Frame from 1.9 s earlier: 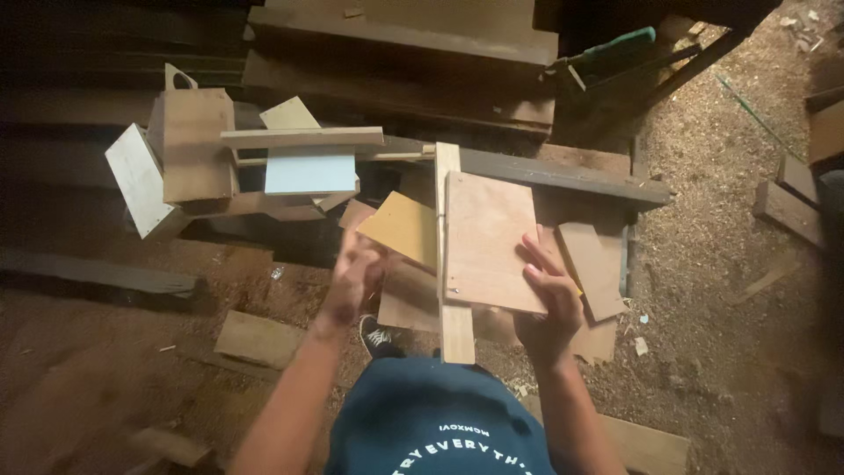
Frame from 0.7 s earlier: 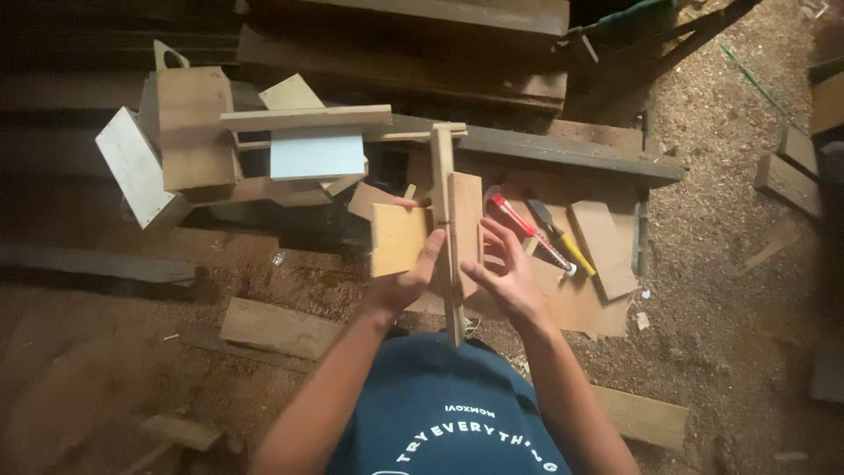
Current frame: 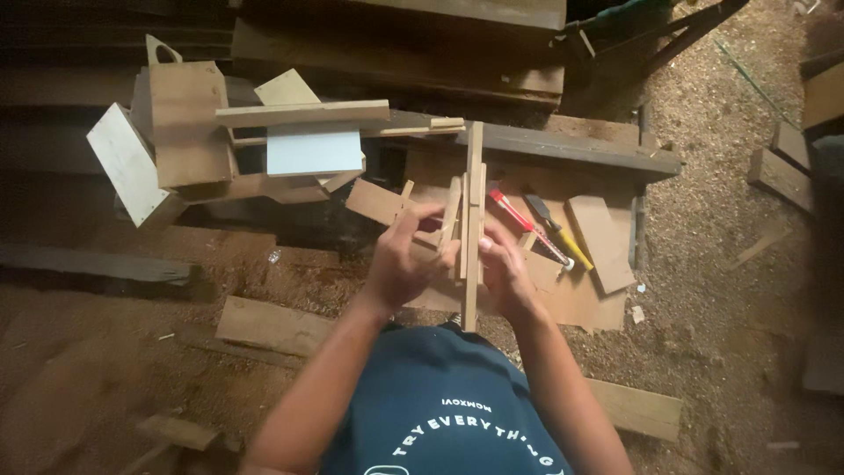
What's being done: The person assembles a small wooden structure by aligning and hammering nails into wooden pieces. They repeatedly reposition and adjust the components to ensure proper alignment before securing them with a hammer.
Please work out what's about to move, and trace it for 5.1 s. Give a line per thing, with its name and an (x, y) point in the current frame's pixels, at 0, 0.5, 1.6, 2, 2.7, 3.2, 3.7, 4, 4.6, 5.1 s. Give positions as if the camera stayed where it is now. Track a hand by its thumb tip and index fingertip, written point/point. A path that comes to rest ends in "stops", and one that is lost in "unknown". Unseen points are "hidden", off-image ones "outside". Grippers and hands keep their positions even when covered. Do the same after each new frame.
wooden assembly of plywood panels on a stick: (466, 227) (469, 227) (414, 239) (408, 242) (462, 163) (464, 200) (465, 196) (461, 192) (455, 198) (447, 224)
red claw hammer: (522, 222) (522, 222) (508, 211) (510, 190) (529, 237) (535, 260) (515, 261) (532, 240) (506, 245) (520, 273)
left hand: (455, 242)/(443, 214) (452, 243)/(452, 200) (391, 237)/(385, 233) (391, 241)/(377, 239) (461, 173)/(440, 159) (453, 201)/(431, 187) (458, 201)/(437, 186) (456, 198)/(435, 184) (450, 200)/(430, 184) (423, 213)/(417, 211)
right hand: (485, 243)/(469, 224) (467, 249)/(468, 217) (513, 223)/(525, 211) (515, 206)/(530, 191) (519, 269)/(516, 267) (524, 288)/(521, 286) (506, 285)/(503, 289) (523, 277)/(512, 284) (512, 266)/(505, 277) (518, 301)/(512, 313)

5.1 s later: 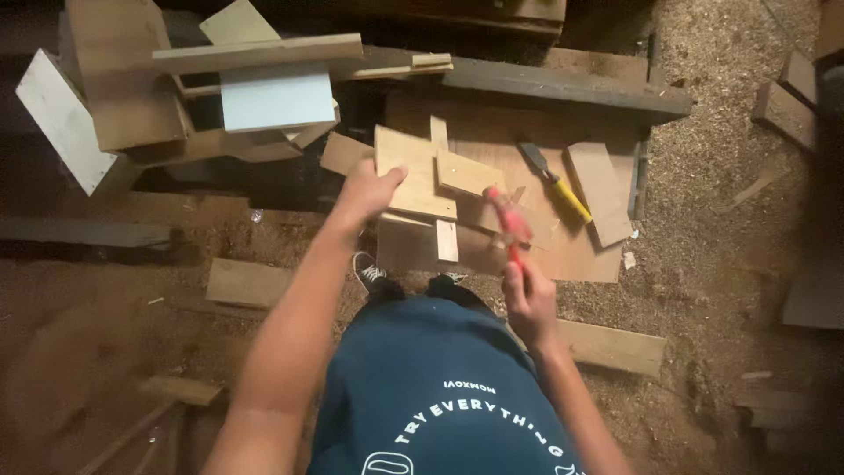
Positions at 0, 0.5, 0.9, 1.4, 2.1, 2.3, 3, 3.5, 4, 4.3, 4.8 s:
wooden assembly of plywood panels on a stick: (433, 182) (431, 216) (438, 218) (499, 197) (502, 200) (495, 194) (458, 179) (408, 146) (396, 160) (396, 156) (403, 160)
red claw hammer: (512, 237) (494, 245) (494, 258) (517, 244) (552, 250) (564, 228) (532, 141) (485, 216) (459, 202) (498, 182) (457, 195)
left hand: (404, 172)/(399, 168) (390, 201)/(400, 187) (360, 193)/(410, 249) (481, 193)/(457, 212) (502, 214)/(483, 158) (490, 233)/(487, 166) (466, 222)/(434, 166) (433, 186)/(375, 151) (376, 160)/(335, 169) (373, 156)/(335, 166) (355, 152)/(341, 165)
right hand: (510, 266)/(504, 277) (503, 272)/(503, 277) (503, 289)/(500, 289) (519, 269)/(511, 270) (512, 270)/(522, 270) (533, 251)/(543, 250) (528, 169)/(536, 166) (492, 245)/(490, 247) (468, 228)/(467, 231) (497, 221)/(489, 229) (464, 222)/(465, 229)

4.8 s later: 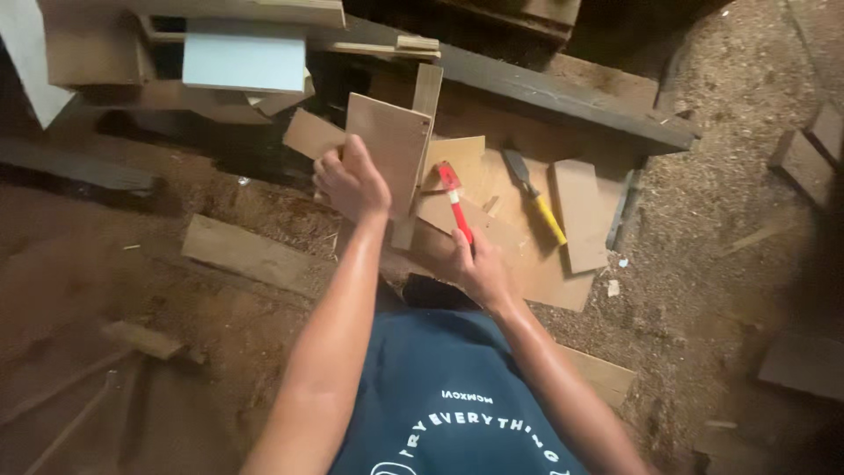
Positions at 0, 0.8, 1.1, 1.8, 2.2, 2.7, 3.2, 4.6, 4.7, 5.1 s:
wooden assembly of plywood panels on a stick: (406, 156) (421, 159) (439, 146) (474, 116) (471, 121) (475, 125) (462, 143) (397, 217) (397, 221) (391, 212)
red claw hammer: (455, 202) (496, 234) (523, 237) (582, 214) (589, 122) (567, 136) (558, 213) (506, 284) stops
left hand: (357, 139)/(342, 148) (360, 134)/(359, 148) (381, 106)/(382, 130) (420, 126)/(429, 152) (418, 129)/(432, 163) (419, 124)/(434, 145) (403, 112)/(411, 137) (316, 169)/(367, 166) (322, 166)/(368, 163) (310, 163)/(361, 155)
right hand: (456, 232)/(457, 238) (495, 266)/(491, 278) (508, 270)/(502, 282) (551, 248)/(539, 256) (567, 171)/(561, 185) (558, 172)/(557, 191) (549, 238)/(544, 240) (466, 220)/(462, 211) (455, 218)/(458, 210) (443, 192)/(445, 188)

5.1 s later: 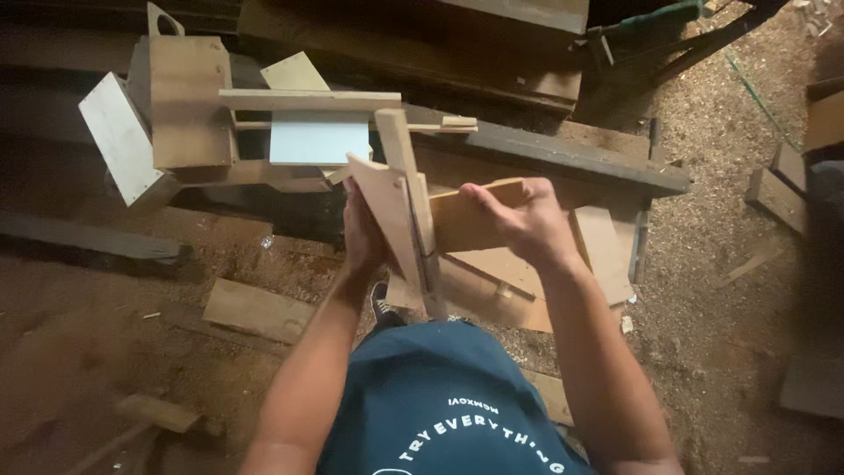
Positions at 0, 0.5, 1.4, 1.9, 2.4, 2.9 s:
wooden assembly of plywood panels on a stick: (419, 222) (383, 219) (394, 209) (403, 213) (395, 224) (381, 224)
left hand: (348, 183)/(387, 180) (327, 172)/(363, 156) (363, 182)/(382, 176) (390, 183)/(398, 173) (412, 203)/(424, 204) (330, 190)/(355, 178)
right hand: (468, 195)/(468, 195) (500, 222)/(425, 211) (416, 266)/(425, 209) (428, 270)/(443, 180) (417, 286)/(431, 192) (430, 280)/(417, 223)

